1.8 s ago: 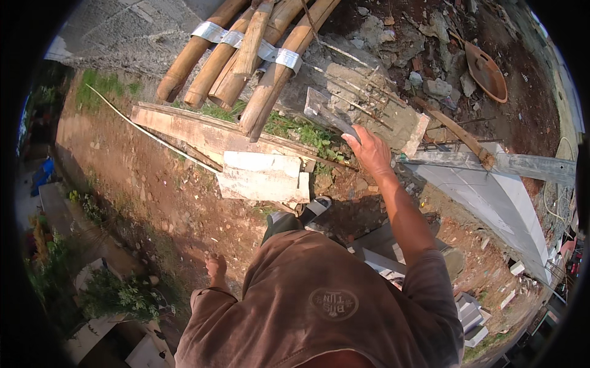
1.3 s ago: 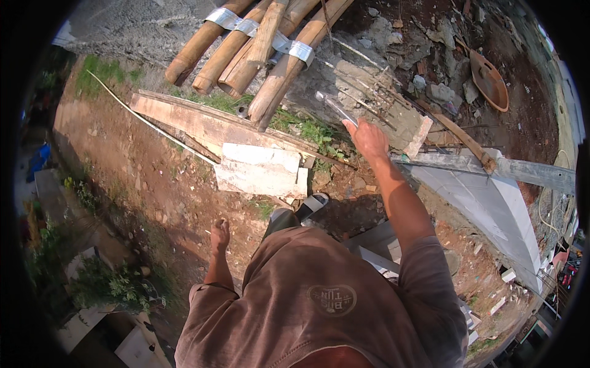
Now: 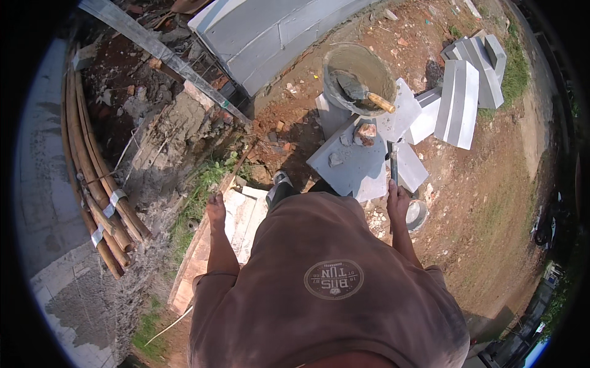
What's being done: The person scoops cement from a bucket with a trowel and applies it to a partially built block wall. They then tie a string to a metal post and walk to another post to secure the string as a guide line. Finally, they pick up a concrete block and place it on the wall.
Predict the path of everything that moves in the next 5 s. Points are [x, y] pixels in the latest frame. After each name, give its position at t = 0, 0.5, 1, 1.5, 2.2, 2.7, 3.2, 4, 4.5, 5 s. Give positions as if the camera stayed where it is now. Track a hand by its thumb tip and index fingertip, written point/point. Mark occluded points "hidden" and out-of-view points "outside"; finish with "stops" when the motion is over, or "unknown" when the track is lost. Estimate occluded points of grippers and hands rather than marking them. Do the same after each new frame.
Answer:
metal-handled hammer: [394, 164] [384, 159] [380, 134] [376, 149] stops
trowel with wooden handle: [361, 92] [361, 92] [361, 92] [361, 92] [358, 86] [361, 92] [339, 117] [224, 109] [239, 107] [233, 108]
broken red and white brick chunk: [366, 133] [366, 133] [366, 133] [352, 134] [270, 111] stops
left hand: [221, 194]/[220, 197] [243, 252]/[242, 256] [251, 292]/[249, 292] [278, 298]/[274, 300] [280, 287]/[281, 289] [281, 291]/[280, 293] [290, 261]/[292, 263] [270, 275]/[274, 275] [261, 270]/[265, 272] [279, 287]/[285, 290]
right hand: [392, 181]/[390, 195] [383, 174]/[385, 180] [366, 134]/[379, 132] [348, 136]/[362, 129] [370, 95]/[374, 92] [373, 99]/[381, 97] [364, 140]/[364, 128] [233, 115]/[234, 105] [250, 117]/[250, 105] [240, 116]/[245, 107]

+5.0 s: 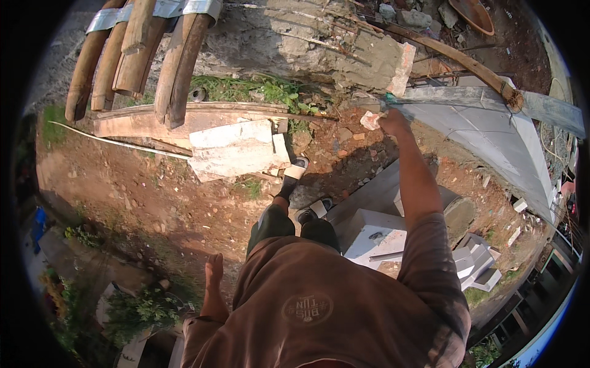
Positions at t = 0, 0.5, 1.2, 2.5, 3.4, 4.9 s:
trowel with wooden handle: [384, 107] [379, 120] [395, 127] [400, 288] [436, 231] [473, 246]
left hand: [220, 254]/[220, 258] [224, 236]/[223, 237] [225, 233]/[224, 234] [313, 178]/[307, 172] [238, 219]/[236, 222] [384, 156]/[375, 158]
right hand: [380, 120]/[389, 118] [374, 134]/[381, 131] [393, 143]/[401, 131] [377, 299]/[375, 294] [442, 256]/[440, 250] [497, 162]/[497, 151]

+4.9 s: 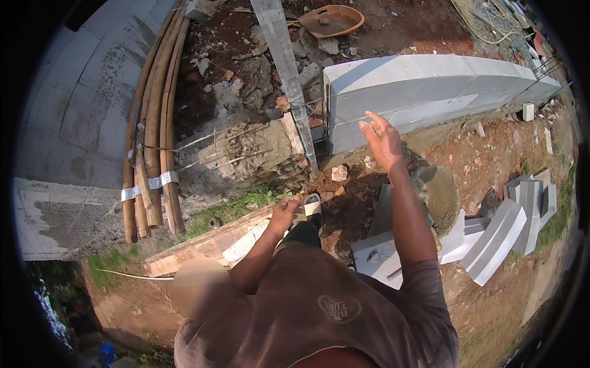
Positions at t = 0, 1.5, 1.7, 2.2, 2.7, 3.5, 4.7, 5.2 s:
thin guide string: [355, 121] [327, 100] [322, 103] [314, 116] [300, 130] [297, 109] [249, 14] [254, 38]
left hand: [296, 198]/[300, 203] [318, 115]/[320, 114] [319, 124]/[319, 120] [313, 141]/[315, 147] [293, 145]/[300, 153] [300, 130]/[296, 123] [244, 17]/[249, 20] outside
right hand: [362, 127]/[368, 118] [336, 86]/[339, 86] [331, 93]/[337, 90] [326, 96]/[334, 99] [312, 105]/[311, 105] [307, 87]/[314, 84] [275, 15]/[278, 12] outside

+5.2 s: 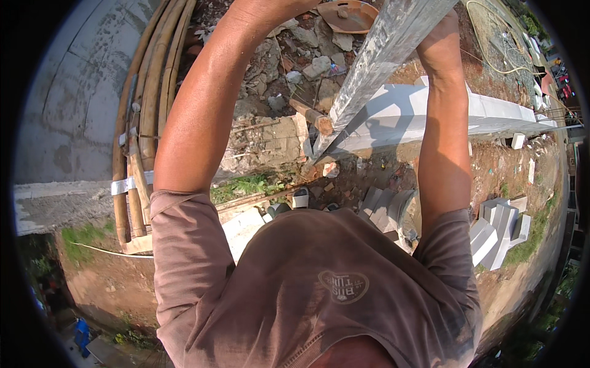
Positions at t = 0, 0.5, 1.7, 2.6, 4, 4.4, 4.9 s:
thin guide string: [336, 54] [331, 76] [325, 91] [356, 107] [381, 160] [399, 131] [391, 87]
left hand: outside [299, 81]/[294, 78] [292, 98]/[289, 91] [308, 114]/[307, 118] [363, 105]/[345, 80] [359, 105]/[344, 79] [356, 107]/[343, 81]
right hand: [394, 4]/outside [406, 100]/[394, 96] [354, 87]/[374, 76] [321, 173]/[313, 151] [390, 197]/[389, 185] [429, 162]/[427, 154] [415, 56]/[416, 51]

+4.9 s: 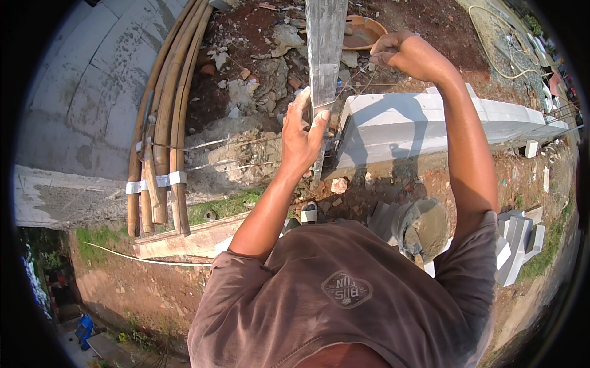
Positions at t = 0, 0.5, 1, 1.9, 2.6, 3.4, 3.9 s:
thin guide string: [343, 89] [321, 103] [312, 108] [306, 111] [316, 100] stops
left hand: [323, 115]/[310, 92] [309, 68]/[318, 70] [302, 87]/[301, 85] [325, 115]/[310, 90] [351, 108]/[322, 78] [206, 173]/[197, 167] [212, 171]/[205, 167]
right hand: [376, 57]/[379, 52] [312, 50]/[321, 35] outside [360, 142]/[350, 130] [354, 69]/[350, 56] [286, 189]/[288, 163] [240, 161]/[241, 149]

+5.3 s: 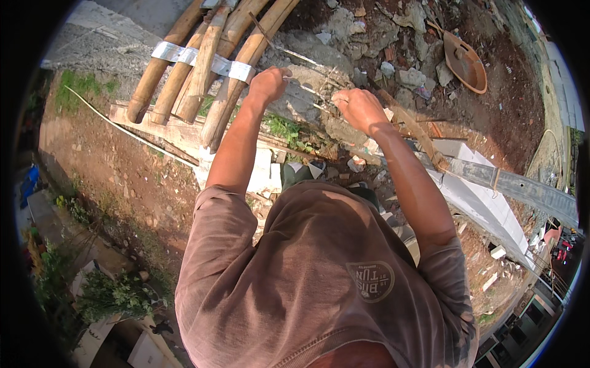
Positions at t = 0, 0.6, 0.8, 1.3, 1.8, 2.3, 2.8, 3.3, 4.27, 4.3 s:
thin guide string: [495, 179] [495, 179] [495, 179] [495, 179] [495, 179] [397, 123] [390, 112] [397, 111] stops
left hand: [288, 80]/[288, 75] [279, 80]/[282, 81] [285, 80]/[288, 83] [303, 96]/[302, 90] [322, 92]/[315, 92] [315, 90]/[307, 91] [316, 92]/[308, 92] [312, 92]/[312, 89] stops
right hand: [342, 101]/[336, 99] [347, 95]/[342, 94] [347, 94]/[343, 93] [354, 94]/[350, 92] [350, 97]/[348, 94] [322, 100]/[319, 93] [315, 95]/[313, 94] [322, 94]/[322, 95] [324, 98]/[321, 101] [323, 98]/[319, 100]

